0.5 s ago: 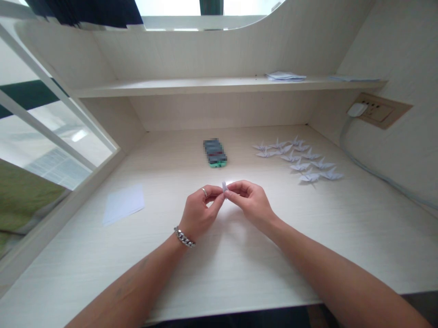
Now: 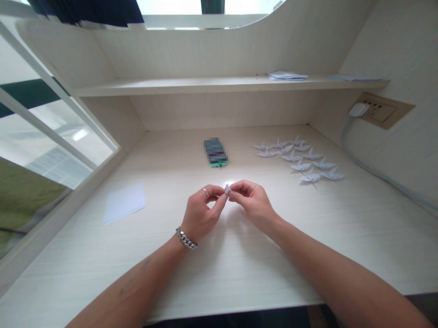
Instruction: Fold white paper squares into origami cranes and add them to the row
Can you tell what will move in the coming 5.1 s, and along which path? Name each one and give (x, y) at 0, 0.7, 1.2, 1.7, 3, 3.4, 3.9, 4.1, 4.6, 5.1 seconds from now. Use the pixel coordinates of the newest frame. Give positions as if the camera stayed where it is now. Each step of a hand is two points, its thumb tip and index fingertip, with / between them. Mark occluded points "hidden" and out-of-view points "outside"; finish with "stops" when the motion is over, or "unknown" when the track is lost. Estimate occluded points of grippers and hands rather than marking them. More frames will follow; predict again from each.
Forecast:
left hand: (228, 197)/(227, 194) (226, 195)/(225, 190) (226, 194)/(222, 188) (226, 195)/(223, 189) (226, 195)/(218, 185) (226, 193)/(221, 198) (227, 193)/(224, 199) (224, 191)/(222, 195) (224, 192)/(223, 192) (228, 193)/(224, 195)
right hand: (226, 193)/(229, 192) (224, 195)/(227, 194) (226, 193)/(225, 192) (227, 194)/(226, 193) (223, 197)/(225, 200) (222, 201)/(225, 209) (223, 201)/(226, 208) (223, 197)/(223, 203) (226, 195)/(226, 194) (227, 196)/(229, 192)

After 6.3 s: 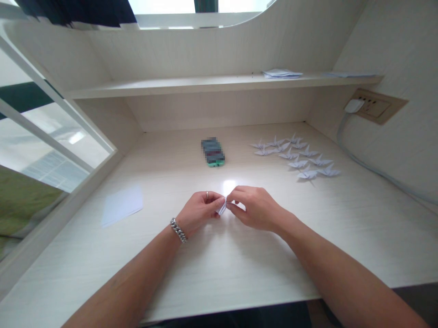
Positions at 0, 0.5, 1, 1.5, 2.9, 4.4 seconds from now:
white origami crane: (223, 205) (224, 202) (223, 200) (221, 194) (222, 198) (225, 196)
left hand: (229, 200)/(227, 207) (228, 201)/(226, 204) (228, 199)/(225, 203) (226, 194)/(223, 194) (226, 195)/(224, 200) (231, 206)/(223, 189)
right hand: (231, 204)/(230, 208) (230, 200)/(227, 205) (229, 199)/(226, 203) (230, 197)/(222, 197) (227, 197)/(230, 204) (227, 191)/(227, 198)

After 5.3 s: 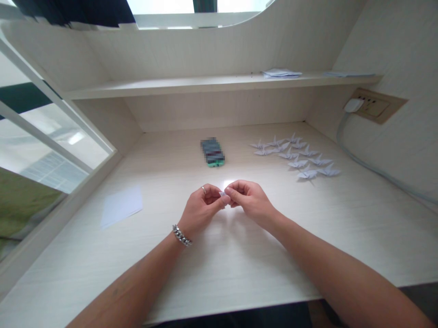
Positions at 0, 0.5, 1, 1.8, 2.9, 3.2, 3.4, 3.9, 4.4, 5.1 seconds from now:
white origami crane: (224, 195) (226, 197) (224, 191) (225, 199) (224, 192) (226, 195) (227, 195) (225, 192) (220, 185) (232, 182)
left hand: (229, 198)/(222, 197) (226, 194)/(222, 196) (221, 191)/(219, 196) (225, 197)/(221, 205) (220, 190)/(220, 203) (225, 194)/(222, 205) (225, 194)/(223, 205) (219, 191)/(219, 204) (215, 189)/(212, 197) (211, 186)/(207, 195)
right hand: (224, 190)/(226, 195) (226, 187)/(228, 194) (230, 187)/(232, 190) (226, 197)/(228, 211) (232, 190)/(232, 202) (230, 192)/(231, 202) (230, 193)/(232, 202) (232, 188)/(232, 200) (245, 176)/(246, 190) (242, 178)/(246, 185)

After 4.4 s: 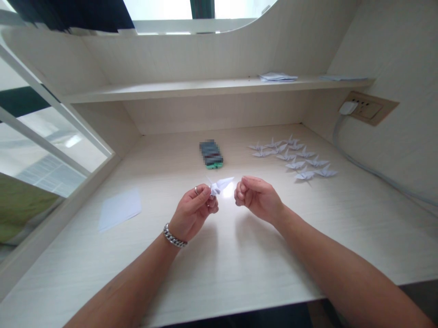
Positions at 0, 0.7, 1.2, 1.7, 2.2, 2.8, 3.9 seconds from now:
white origami crane: (218, 187) (230, 184) (224, 184) (225, 185) (250, 168) (264, 157) (268, 163)
left hand: (213, 191)/(210, 199) (210, 187)/(206, 197) (217, 189)/(213, 197) (222, 193)/(220, 199) (225, 198)/(221, 205) (226, 201)/(222, 210) (222, 202)/(220, 207)
right hand: (243, 177)/(244, 192) (240, 179)/(244, 186) (237, 177)/(242, 187) (228, 189)/(231, 193) (254, 171)/(254, 174) (271, 159)/(270, 161) (266, 168)/(268, 173)

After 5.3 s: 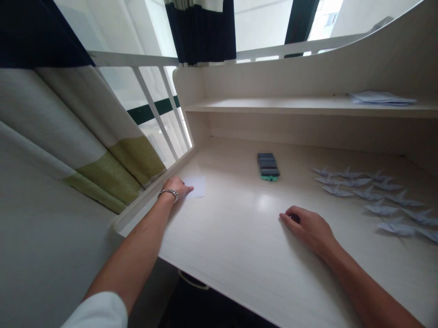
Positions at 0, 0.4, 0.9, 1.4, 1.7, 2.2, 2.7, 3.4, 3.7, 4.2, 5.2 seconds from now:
white paper square: (194, 188) (195, 184) (192, 183) (193, 180) (192, 173) (236, 184) (285, 207) (283, 206) (285, 205) (286, 208) (288, 229)
left hand: (193, 189)/(185, 189) (191, 187)/(183, 185) (192, 187)/(183, 178) (186, 180)/(181, 175) (184, 174)/(184, 172) (229, 180)/(226, 187) (264, 196)/(260, 194) (269, 203)/(265, 202) (259, 195)/(256, 193) (267, 215)/(279, 216) (274, 227)/(272, 220)
right hand: (283, 215)/(286, 220) (284, 216)/(285, 220) (285, 216)/(285, 219) (285, 216)/(285, 220) (285, 216)/(285, 219) (290, 207)/(287, 214) (295, 201)/(296, 209) (298, 203)/(294, 205) (298, 205)/(296, 204) (300, 208)/(298, 203) (300, 238)/(297, 225)

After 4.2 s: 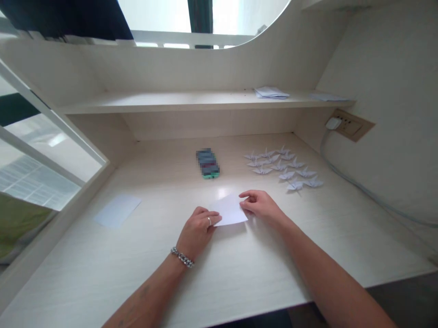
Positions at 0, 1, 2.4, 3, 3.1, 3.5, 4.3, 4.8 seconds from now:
white paper square: (228, 210) (231, 232) stops
left hand: (215, 222)/(225, 220) (221, 236)/(220, 227) (216, 231)/(209, 227) (216, 230)/(210, 229) (216, 230)/(210, 229) (215, 230)/(210, 229) (216, 231)/(209, 230) (215, 230)/(211, 233)
right hand: (240, 204)/(238, 198) (244, 233)/(241, 221) (242, 225)/(246, 227) stops

